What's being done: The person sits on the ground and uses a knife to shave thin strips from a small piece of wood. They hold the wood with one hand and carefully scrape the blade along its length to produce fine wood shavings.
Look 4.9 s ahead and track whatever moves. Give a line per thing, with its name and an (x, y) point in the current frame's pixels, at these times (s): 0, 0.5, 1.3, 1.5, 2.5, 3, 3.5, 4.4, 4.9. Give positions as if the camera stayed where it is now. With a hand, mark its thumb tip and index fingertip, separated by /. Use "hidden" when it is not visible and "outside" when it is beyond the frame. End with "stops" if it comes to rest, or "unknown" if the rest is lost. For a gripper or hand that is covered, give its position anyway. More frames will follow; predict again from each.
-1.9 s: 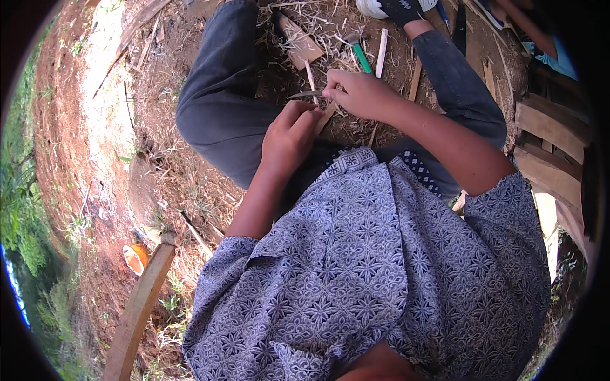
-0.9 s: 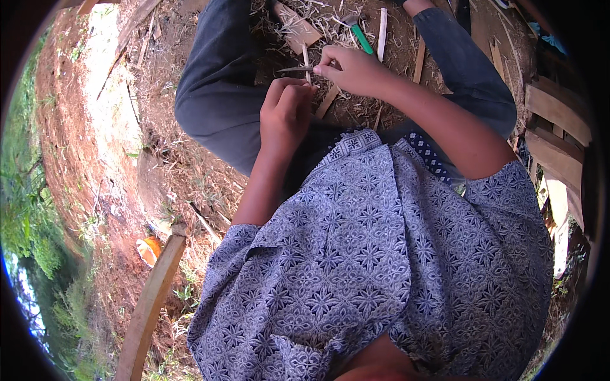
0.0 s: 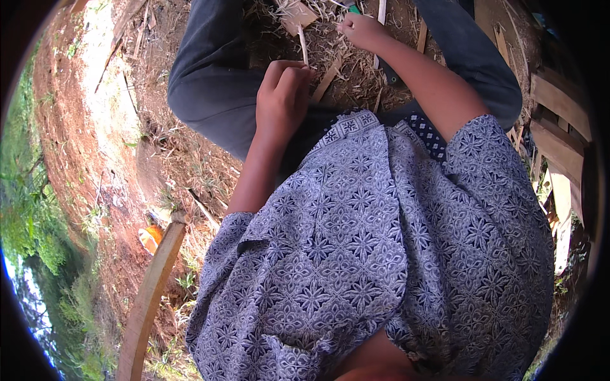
small carving knife: (342, 7) (309, 39) (333, 25) (327, 25) (316, 31) (317, 31) (334, 23) (316, 27) (320, 48)
thin whittled wooden stick: (304, 46) (311, 46) (307, 42) (303, 43) (315, 44) (313, 41) (310, 40) (320, 44) (319, 43)
left hand: (309, 74)/(305, 74) (317, 80)/(319, 75) (314, 73)/(310, 72) (309, 70)/(306, 67) (323, 75)/(323, 72) (317, 69)/(315, 65) (313, 69)/(308, 67) (328, 77)/(329, 73) (327, 76)/(329, 71)
right hand: (335, 27)/(345, 28) (315, 42)/(329, 40) (332, 32)/(343, 34) (333, 30)/(343, 32) (325, 31)/(336, 32) (323, 33)/(334, 34) (333, 28)/(344, 29) (321, 29)/(334, 30) (331, 47)/(344, 45)

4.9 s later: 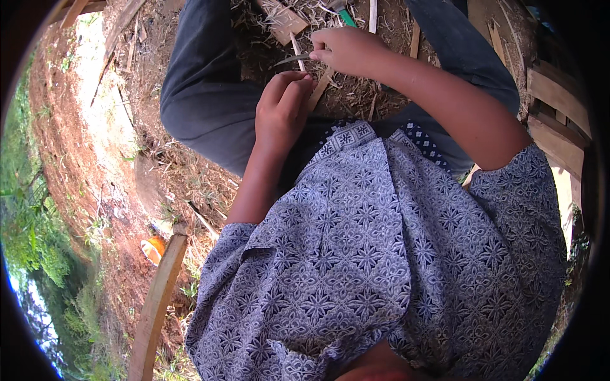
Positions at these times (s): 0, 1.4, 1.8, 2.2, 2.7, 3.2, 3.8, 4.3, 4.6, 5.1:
small carving knife: (302, 57) (301, 49) (299, 48) (300, 33) (305, 53) (308, 29) (301, 51) (291, 45) (298, 44) (293, 43)
left hand: (309, 86)/(309, 81) (304, 79)/(302, 74) (308, 91)/(316, 78) (307, 89)/(315, 79) (305, 79)/(305, 77) (309, 84)/(310, 79) (308, 80)/(308, 76) (307, 81)/(309, 76) (306, 78)/(304, 74) (297, 72)/(293, 72)
right hand: (313, 55)/(326, 53) (310, 49)/(322, 48) (306, 47)/(318, 46) (306, 30)/(316, 32) (313, 53)/(326, 51) (314, 31)/(324, 35) (310, 51)/(322, 48) (300, 44)/(312, 42) (309, 44)/(316, 44) (300, 49)/(304, 53)

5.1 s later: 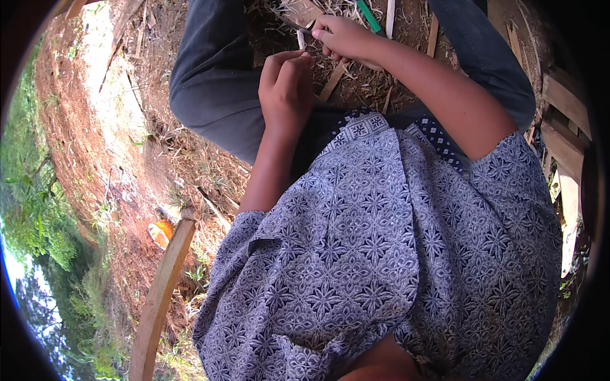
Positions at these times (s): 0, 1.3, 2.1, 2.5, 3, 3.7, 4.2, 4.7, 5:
small carving knife: (305, 30) (331, 14) (319, 23) (318, 34) (316, 21) (317, 22) (317, 27) (309, 27) (310, 28)
thin whittled wooden stick: (301, 41) (286, 34) (311, 35) (305, 36) stops
left hand: (309, 61)/(305, 60) (273, 45)/(268, 50) (323, 56)/(317, 55) (318, 54)/(310, 54) (322, 55)/(314, 55) (325, 55)/(316, 53) (320, 51)/(312, 51) stops
right hand: (313, 37)/(316, 41) (335, 21)/(339, 23) (328, 26)/(332, 24) (331, 35)/(338, 34) (326, 24)/(331, 24) (324, 25)/(329, 25) (323, 28)/(329, 27) stops

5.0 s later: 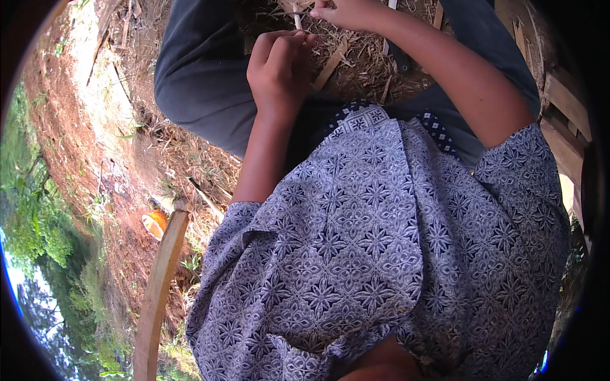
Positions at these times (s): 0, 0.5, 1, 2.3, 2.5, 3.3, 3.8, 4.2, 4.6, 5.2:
left hand: (312, 39)/(303, 38) (317, 42)/(306, 43) (314, 41)/(304, 41) (317, 40)/(305, 41) (320, 41)/(310, 43) (318, 41)/(307, 43) (323, 46)/(317, 46) (323, 47)/(319, 44) (325, 52)/(326, 47) (325, 48)/(324, 44)
right hand: (313, 13)/(321, 13) (318, 15)/(326, 14) (306, 10)/(309, 9) (322, 11)/(327, 9) (321, 13)/(328, 11) (321, 7)/(327, 6) (315, 10)/(323, 8) (318, 12)/(330, 11) (314, 9)/(325, 8) (321, 12)/(332, 11)

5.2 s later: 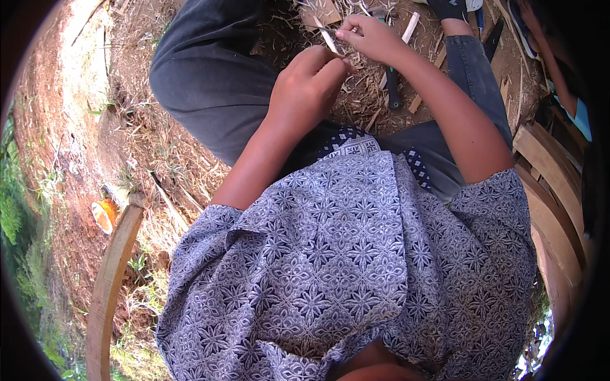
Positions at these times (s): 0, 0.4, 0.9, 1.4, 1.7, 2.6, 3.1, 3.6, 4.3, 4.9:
small carving knife: (329, 30) (322, 19) (330, 30) (312, 20) (324, 20) (325, 24) (319, 23) (329, 33) (332, 25) (322, 20)
left hand: (341, 74)/(344, 70) (339, 73)/(339, 69) (341, 70)/(335, 69) (341, 70)/(335, 69) (336, 68)/(334, 66) (334, 68)/(340, 65) (333, 71)/(343, 67) (330, 68)/(337, 65) (336, 68)/(330, 68) (342, 74)/(338, 73)
right hand: (337, 35)/(346, 37) (328, 25)/(336, 27) (338, 35)/(347, 35) (323, 24)/(329, 23) (332, 27)/(338, 27) (334, 28)/(343, 31) (327, 27)/(334, 28) (335, 37)/(345, 39) (336, 31)/(342, 34) (332, 26)/(337, 26)

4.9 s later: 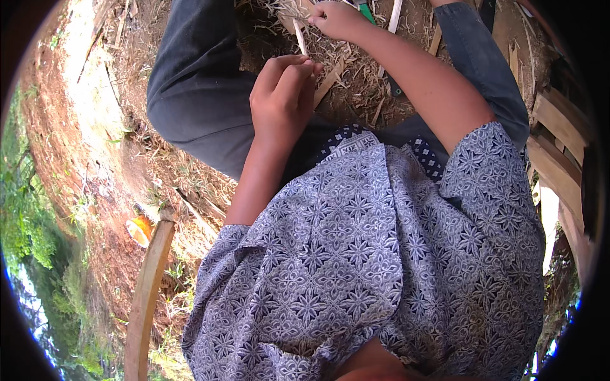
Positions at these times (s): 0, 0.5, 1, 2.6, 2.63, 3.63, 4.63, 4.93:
small carving knife: (302, 18) (303, 26) (315, 28) (345, 12) (346, 7) (292, 21) (295, 21) (306, 11)
thin whittled wooden stick: (300, 39) (307, 44) (306, 44) (347, 41) (347, 40) (283, 44) stops
left hand: (320, 71)/(312, 73) (323, 71)/(315, 74) (325, 70)/(312, 74) (356, 82)/(353, 80) (356, 81)/(353, 79) (291, 68)/(278, 75) (302, 62)/(289, 71) (296, 63)/(283, 72)
right hand: (313, 22)/(319, 21) (315, 25)/(320, 23) (325, 30)/(329, 29) (359, 13)/(362, 13) (358, 11)/(361, 11) (297, 20)/(310, 21) (304, 23)/(317, 23) (311, 14)/(327, 15)

